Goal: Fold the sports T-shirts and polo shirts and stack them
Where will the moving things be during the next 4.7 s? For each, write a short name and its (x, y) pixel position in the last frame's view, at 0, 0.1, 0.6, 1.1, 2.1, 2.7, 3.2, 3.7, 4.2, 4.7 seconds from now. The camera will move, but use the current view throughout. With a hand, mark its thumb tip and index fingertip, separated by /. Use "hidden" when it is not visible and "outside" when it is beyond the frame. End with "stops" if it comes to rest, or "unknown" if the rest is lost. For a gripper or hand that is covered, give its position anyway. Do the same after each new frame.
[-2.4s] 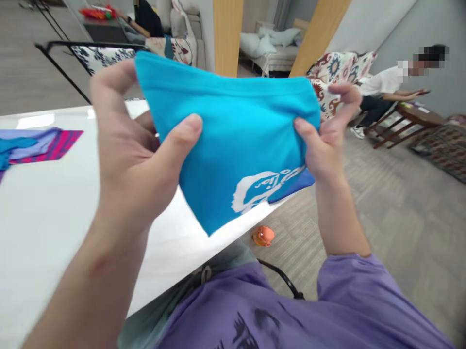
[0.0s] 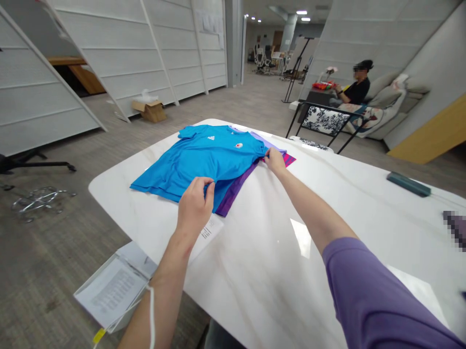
blue sports T-shirt with chest logos: (204, 160) (205, 160) (265, 217) (282, 233) (317, 267) (330, 273) (352, 293) (318, 270) (324, 241) (350, 262)
left hand: (212, 184)/(215, 184) (216, 184)/(218, 183) (373, 344)/(370, 346) (387, 342)/(373, 306) (250, 282)/(258, 257) (266, 314)/(270, 275) (310, 256)/(301, 232) (309, 187)/(296, 175) (315, 178)/(296, 169) (309, 269)/(302, 233)
right hand: (267, 157)/(265, 153) (272, 155)/(269, 150) (358, 201)/(348, 195) unknown

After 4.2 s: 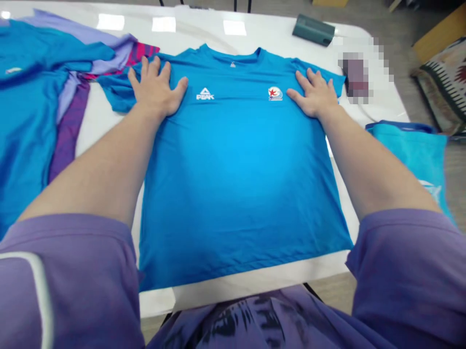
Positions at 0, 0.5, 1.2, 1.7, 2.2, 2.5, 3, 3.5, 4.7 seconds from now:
blue sports T-shirt with chest logos: (239, 160) (240, 180) (228, 201) (219, 191) (216, 192) (215, 186) (214, 186) (243, 196) (271, 181)
left hand: (182, 78)/(163, 75) (200, 214)/(180, 179) (152, 273)/(147, 268) (138, 279)/(141, 284) (140, 280)/(141, 285) (137, 284)/(139, 293) (150, 285)/(146, 296) (187, 326)/(193, 337) (243, 261)/(231, 227)
right hand: (291, 89)/(306, 76) (294, 213)/(304, 176) (108, 127)/(123, 116) (132, 112)/(141, 105) (140, 132)/(147, 131) (114, 104)/(119, 89) (108, 91)/(115, 86) outside (234, 63)/(244, 54)

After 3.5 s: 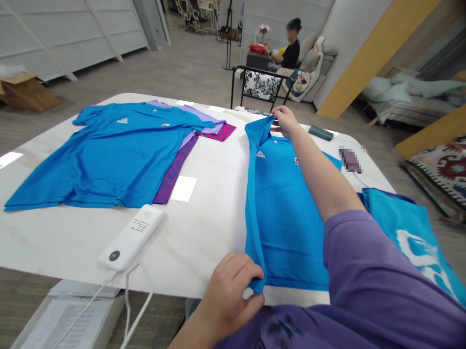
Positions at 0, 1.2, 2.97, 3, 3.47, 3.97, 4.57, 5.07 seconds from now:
blue sports T-shirt with chest logos: (288, 208) (298, 211) (291, 216) (291, 216) (292, 211) (277, 214) (275, 215) (272, 217)
left hand: (251, 284)/(262, 284) (277, 268)/(273, 233) (374, 313)/(371, 302) (373, 310)/(373, 302) (360, 300)/(365, 303) (289, 302)/(298, 302) (269, 279)/(269, 281) (289, 206)/(288, 194)
right hand: (274, 114)/(270, 112) (278, 140)/(283, 137) (332, 163)/(334, 161) (332, 163)/(334, 161) (333, 148)/(328, 142) (264, 130)/(267, 122) (288, 180)/(289, 174) (298, 148)/(297, 145)

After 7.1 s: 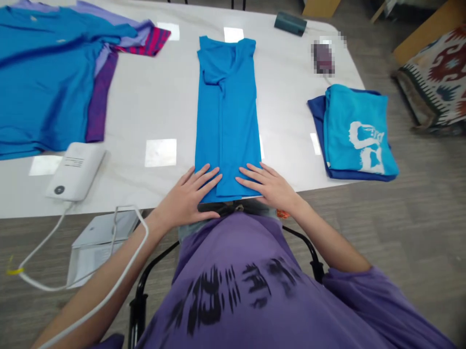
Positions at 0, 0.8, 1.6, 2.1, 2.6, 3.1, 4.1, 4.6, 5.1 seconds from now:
blue sports T-shirt with chest logos: (228, 121) (230, 169) (233, 129) (233, 129) (240, 104) outside (366, 134) stops
blue sports T-shirt with chest logos: (40, 78) (40, 78) (40, 78) (40, 78) (40, 78) (40, 78) (40, 78) (40, 78) outside
left hand: (220, 210)/(226, 175) (211, 251)/(234, 242) (224, 92)/(219, 73) (209, 89)/(193, 87) (220, 54)/(211, 55) outside (297, 138)/(294, 110) (71, 123)/(72, 123) (66, 130)/(73, 133)
right hand: (254, 196)/(236, 180) (275, 246)/(253, 244) (237, 84)/(240, 72) (251, 86)/(263, 87) (284, 44)/(291, 53) outside (364, 114)/(367, 103) (191, 80)/(192, 82) (110, 46)/(111, 47)

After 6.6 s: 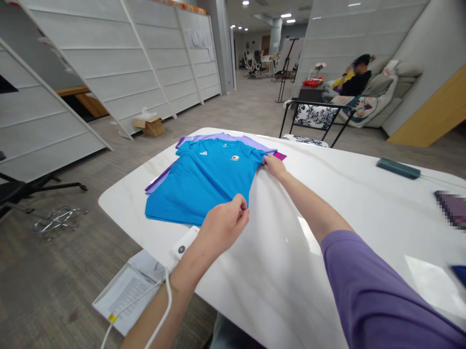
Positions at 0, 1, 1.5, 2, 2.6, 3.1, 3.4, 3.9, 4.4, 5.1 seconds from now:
blue sports T-shirt with chest logos: (208, 181) (320, 266) (316, 254) (317, 252) (337, 260) (331, 272) (332, 277) (310, 259) (317, 263) (354, 283)
left hand: (245, 211)/(244, 214) (324, 212)/(316, 198) (293, 183)/(283, 173) (291, 197)/(285, 183) (285, 275)/(281, 242) (282, 305)/(277, 265) (252, 289)/(247, 272) (238, 299)/(232, 303) (258, 317)/(259, 327) (319, 323)/(326, 303)
right hand: (266, 164)/(263, 163) (384, 212)/(381, 201) (380, 204)/(398, 197) (415, 218)/(442, 219) (394, 345)/(411, 303) outside/(429, 331) (304, 249)/(305, 233) (257, 168)/(269, 164) unknown

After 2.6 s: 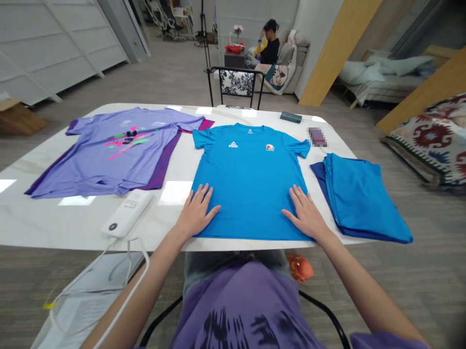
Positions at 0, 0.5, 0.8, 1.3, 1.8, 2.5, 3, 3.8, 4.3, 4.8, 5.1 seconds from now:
blue sports T-shirt with chest logos: (250, 182) (246, 190) (244, 191) (235, 190) (233, 186) (266, 194) (261, 190) (262, 191) (261, 195) (260, 192) (254, 189)
left hand: (219, 206)/(213, 188) (216, 224)/(210, 202) (189, 223)/(186, 216) (181, 236)/(178, 242) (194, 234)/(195, 239) (238, 220)/(242, 208) (239, 223)/(241, 197) (255, 234)/(255, 205) (325, 256)/(322, 239) (316, 230)/(323, 231) (285, 221)/(294, 228)
right hand: (282, 213)/(288, 189) (286, 223)/(292, 197) (224, 181)/(227, 173) (185, 136)/(196, 130) unknown

